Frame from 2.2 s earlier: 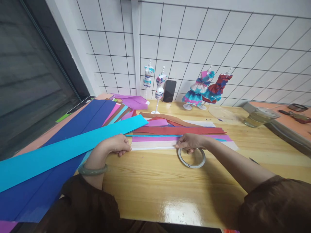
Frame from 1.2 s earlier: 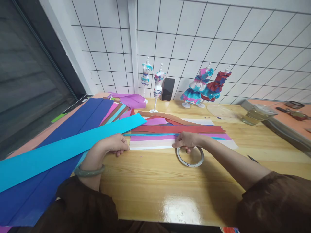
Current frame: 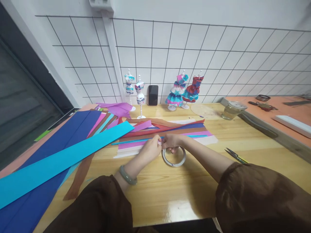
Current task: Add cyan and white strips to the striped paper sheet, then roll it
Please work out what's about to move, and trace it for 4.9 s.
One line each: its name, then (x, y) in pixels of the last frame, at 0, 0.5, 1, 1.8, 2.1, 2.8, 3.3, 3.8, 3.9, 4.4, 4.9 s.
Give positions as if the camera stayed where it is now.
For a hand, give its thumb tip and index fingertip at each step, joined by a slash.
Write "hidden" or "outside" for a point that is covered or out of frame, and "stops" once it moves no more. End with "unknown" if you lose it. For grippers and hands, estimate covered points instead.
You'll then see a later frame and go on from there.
white double-sided tape roll: (174, 155) (175, 154) (186, 154) (190, 150) (192, 152) (194, 150) (197, 149) stops
left hand: (159, 145)/(162, 142) (159, 146)/(162, 144) (158, 146)/(162, 144) (164, 148)/(163, 144) stops
right hand: (161, 151)/(165, 148) (161, 146)/(168, 147) (177, 142)/(180, 145) (179, 139)/(182, 145) (180, 141)/(186, 146) (182, 142)/(185, 146) (184, 143)/(188, 144) (183, 145)/(188, 145) stops

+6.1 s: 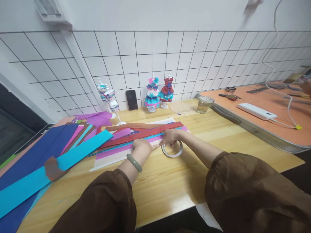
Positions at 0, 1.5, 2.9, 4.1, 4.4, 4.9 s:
left hand: (159, 145)/(144, 145) (158, 146)/(159, 142) (162, 145)/(158, 142) (172, 140)/(173, 140) (173, 140)/(171, 137) (175, 141)/(176, 136)
right hand: (159, 147)/(165, 146) (171, 142)/(174, 141) (176, 141)/(179, 143) (175, 142)/(176, 140) (179, 141)/(182, 141) (184, 139)/(184, 137)

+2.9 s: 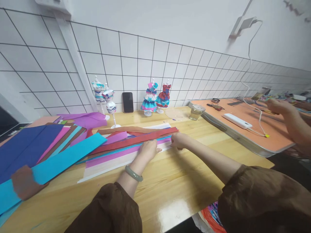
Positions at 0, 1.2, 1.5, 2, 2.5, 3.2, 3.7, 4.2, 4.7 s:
left hand: (160, 150)/(156, 147) (170, 145)/(171, 145) (171, 145)/(169, 142) (173, 147)/(173, 141) (173, 148)/(175, 142) (173, 147)/(175, 143) (172, 144)/(175, 146) (173, 145)/(176, 144) (173, 146)/(178, 146)
right hand: (174, 146)/(176, 149) (173, 147)/(173, 145) (176, 146)/(179, 146) (182, 144)/(181, 142) (184, 144)/(183, 143) (183, 143)/(187, 140) (184, 142)/(186, 139) stops

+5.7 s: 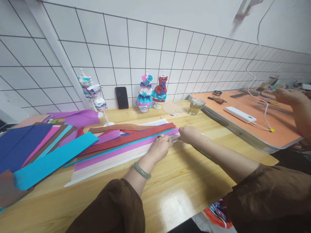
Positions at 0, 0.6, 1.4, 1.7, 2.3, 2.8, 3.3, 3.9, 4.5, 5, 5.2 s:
left hand: (171, 145)/(173, 147) (168, 144)/(174, 141) (163, 145)/(174, 135) (163, 145)/(174, 134) (165, 144)/(173, 134) (167, 144)/(175, 135) (168, 145)/(175, 137) (170, 146)/(175, 145) (170, 145)/(174, 146) stops
right hand: (179, 138)/(182, 134) (184, 141)/(188, 141) (190, 143)/(187, 144) (188, 137)/(186, 138) (188, 138)/(187, 139) (187, 137)/(187, 138) (186, 137)/(185, 137) (182, 137)/(183, 136) stops

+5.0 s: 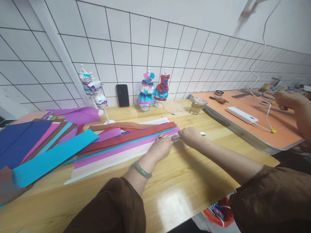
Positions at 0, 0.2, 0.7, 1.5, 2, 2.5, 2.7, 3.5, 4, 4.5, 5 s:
white double-sided tape roll: (199, 136) (199, 136) (198, 135) hidden hidden hidden hidden hidden (209, 136) (204, 139) (199, 142)
left hand: (171, 145)/(176, 146) (171, 145)/(175, 146) (178, 148)/(178, 145) (182, 146)/(181, 142) (182, 146)/(182, 141) (182, 145)/(184, 139) (183, 144)/(185, 138) (187, 143)/(187, 137) (185, 147)/(183, 140) (151, 163)/(152, 153) (114, 171)/(118, 164)
right hand: (185, 136)/(184, 136) (184, 137)/(184, 136) (183, 137)/(183, 137) (189, 134)/(190, 132) (188, 135)/(190, 133) (188, 134)/(190, 134) (190, 135)/(190, 133) (191, 133)/(192, 133) (189, 134)/(192, 133) (190, 136)/(191, 137) (171, 154)/(168, 148)

